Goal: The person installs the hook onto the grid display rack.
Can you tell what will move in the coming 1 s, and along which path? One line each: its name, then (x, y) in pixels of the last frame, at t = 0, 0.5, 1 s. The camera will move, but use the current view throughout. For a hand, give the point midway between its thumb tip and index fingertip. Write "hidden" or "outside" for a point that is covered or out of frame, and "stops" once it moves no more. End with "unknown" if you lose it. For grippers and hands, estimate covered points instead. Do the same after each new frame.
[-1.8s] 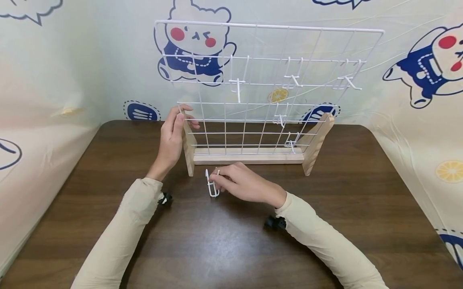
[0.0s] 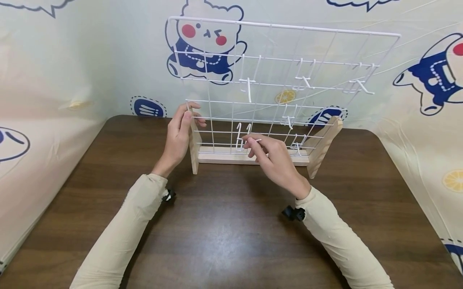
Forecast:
right hand: (239, 140) (225, 158) (226, 161)

